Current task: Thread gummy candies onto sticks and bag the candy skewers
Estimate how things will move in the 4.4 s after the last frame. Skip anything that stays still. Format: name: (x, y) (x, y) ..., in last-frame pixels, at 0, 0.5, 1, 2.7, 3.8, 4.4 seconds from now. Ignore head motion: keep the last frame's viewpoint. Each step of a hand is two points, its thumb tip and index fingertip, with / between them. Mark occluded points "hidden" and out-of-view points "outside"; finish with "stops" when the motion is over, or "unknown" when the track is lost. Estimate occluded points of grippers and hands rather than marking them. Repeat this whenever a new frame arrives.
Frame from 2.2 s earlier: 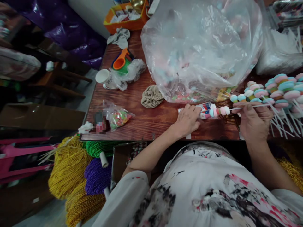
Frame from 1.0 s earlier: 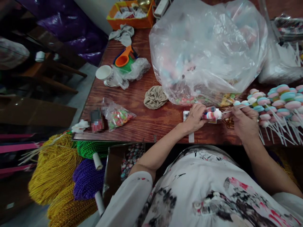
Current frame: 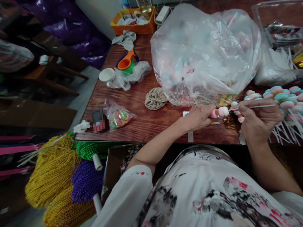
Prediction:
pastel candy skewer: (222, 112) (218, 119) (213, 124) (216, 123) (200, 147) hidden
printed clear candy wrapper: (213, 113) (215, 120) (211, 124) (214, 124) (196, 150) hidden
left hand: (214, 118)/(212, 116) (225, 134)/(222, 120) (222, 132)/(216, 129) (222, 132)/(217, 130) (210, 142)/(209, 142) (203, 143)/(203, 139)
right hand: (237, 106)/(244, 106) (226, 117)/(229, 118) (224, 118)/(223, 118) (223, 120)/(222, 122) (210, 138)/(202, 137) (209, 136)/(207, 140)

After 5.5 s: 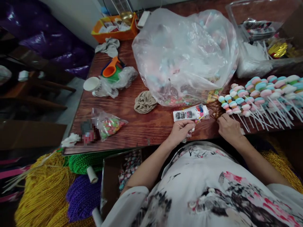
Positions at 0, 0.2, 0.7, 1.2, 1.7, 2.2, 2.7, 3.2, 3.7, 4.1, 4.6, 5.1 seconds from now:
pastel candy skewer: (191, 129) (191, 128) (194, 126) (196, 125) (195, 129) (195, 128) (200, 124) (198, 128) (197, 128) (197, 128) (197, 148) (196, 152)
printed clear candy wrapper: (190, 131) (190, 131) (193, 129) (194, 129) (194, 132) (194, 132) (199, 129) (197, 131) (197, 130) (196, 130) (194, 149) (192, 153)
gold twist tie: hidden (224, 114) (219, 113) (208, 118) (197, 121) (198, 119) (205, 114) (201, 121) (200, 122) (202, 122) (203, 140) (204, 151)
left hand: (196, 124)/(196, 126) (196, 123)/(196, 126) (199, 120)/(199, 122) (200, 121)/(201, 122) (199, 123)/(201, 123) (201, 122)/(202, 122) (205, 118)/(205, 117) (203, 122)/(203, 123) (200, 124)/(200, 128) (202, 123)/(201, 129) (203, 145)/(203, 144) (203, 155)/(201, 154)
right hand: (219, 121)/(218, 123) (225, 118)/(223, 119) (220, 118)/(218, 116) unknown

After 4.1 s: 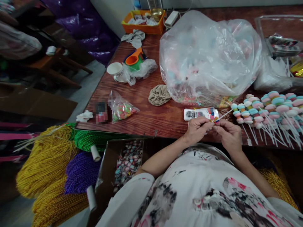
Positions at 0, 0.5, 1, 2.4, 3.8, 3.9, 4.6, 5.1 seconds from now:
pastel candy skewer: (208, 127) (206, 147) (205, 150) (158, 137) hidden hidden hidden hidden
printed clear candy wrapper: (207, 130) (202, 148) (201, 150) (159, 138) hidden hidden hidden hidden
gold twist tie: (214, 123) (213, 140) (214, 151) (156, 138) hidden hidden hidden hidden
printed clear candy wrapper: (200, 114) (200, 114) (200, 114) (200, 114) (206, 113) (205, 112) (210, 116) (209, 116)
left hand: (215, 124)/(212, 129) (212, 145)/(211, 144) (212, 154)/(210, 153) (165, 146)/(145, 121) (203, 117)/(204, 118) (201, 116)/(205, 116) (206, 115)/(207, 117) (206, 115)/(204, 116)
right hand: (214, 128)/(215, 126) (224, 144)/(215, 144) (219, 150)/(213, 150) (163, 143)/(159, 140) (231, 124)/(227, 118) (219, 120)/(215, 115) (252, 120)/(244, 115) (267, 111)/(261, 109)

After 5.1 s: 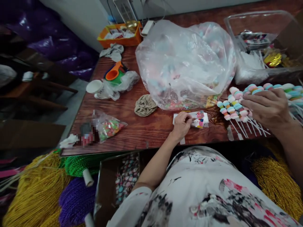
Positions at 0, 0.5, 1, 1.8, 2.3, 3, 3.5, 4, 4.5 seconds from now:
pastel candy skewer: (239, 96) (224, 110) (217, 112) (214, 119) (207, 117) (205, 118) (205, 119) (205, 119) (201, 123)
left hand: (193, 118)/(192, 120) (190, 118)/(191, 119) (191, 118)/(189, 120) (191, 119)/(190, 121) (192, 120)/(190, 122) (190, 119)/(188, 120) (198, 125)/(194, 109) (197, 121)/(196, 118) (207, 129)/(204, 125)
right hand: (247, 106)/(241, 105) (250, 112)/(256, 110) (244, 112)/(248, 113) (237, 124)/(236, 123) (228, 116)/(230, 114) (224, 122)/(229, 122) (226, 119)/(231, 120) (228, 118)/(230, 122) (212, 122)/(216, 122)

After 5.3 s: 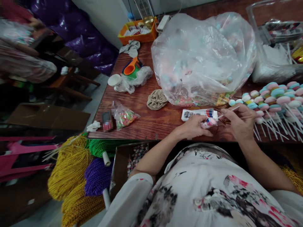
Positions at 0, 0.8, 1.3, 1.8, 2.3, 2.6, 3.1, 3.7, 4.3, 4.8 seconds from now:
pastel candy skewer: (210, 122) (207, 126) (203, 130) (204, 132) (191, 143) (193, 138) (197, 131) (201, 132) (200, 132) (196, 148)
printed clear candy wrapper: (207, 124) (205, 126) (202, 132) (202, 135) (189, 145) (192, 139) (197, 131) (198, 135) (199, 133) (193, 148)
gold twist tie: hidden hidden hidden hidden hidden hidden hidden (205, 126) (206, 130) (207, 142)
left hand: (214, 137)/(213, 124) (216, 136)/(212, 132) (209, 123)/(208, 127) (208, 122)/(208, 130) (203, 137)/(196, 142) (196, 144)/(195, 144) (201, 128)/(200, 131) (205, 128)/(204, 133) (206, 126)/(204, 133) (208, 149)/(205, 150)
right hand: (221, 110)/(225, 115) (203, 123)/(203, 126) (206, 118)/(201, 116) (208, 121)/(209, 123) (207, 137)/(199, 136) (199, 142)/(203, 149) (216, 129)/(220, 132) (209, 128)/(203, 128) (205, 134)/(208, 132) (215, 147)/(208, 149)

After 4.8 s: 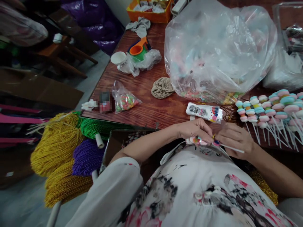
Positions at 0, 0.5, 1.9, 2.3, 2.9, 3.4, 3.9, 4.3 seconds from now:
pastel candy skewer: (203, 141) (195, 148) (175, 116) (168, 151) hidden hidden hidden hidden
printed clear candy wrapper: (199, 141) (192, 145) (175, 114) (168, 151) hidden hidden hidden hidden
gold twist tie: (214, 137) (204, 156) (175, 128) hidden hidden hidden hidden hidden
printed clear candy wrapper: (204, 112) (204, 112) (204, 112) (204, 112) (204, 112) (206, 109) (208, 109) (214, 108)
left hand: (216, 144)/(211, 145) (203, 163)/(201, 158) (178, 130)/(178, 113) (159, 145)/(169, 145) (205, 116)/(207, 113) (204, 114)/(207, 108) (204, 113)/(206, 113) (221, 110)/(214, 113)
right hand: (222, 143)/(214, 144) (214, 157)/(206, 156) (177, 134)/(178, 134) (170, 137)/(167, 137) (262, 134)/(262, 132) (219, 121)/(217, 112) (217, 120)/(214, 116) (212, 121)/(207, 117)

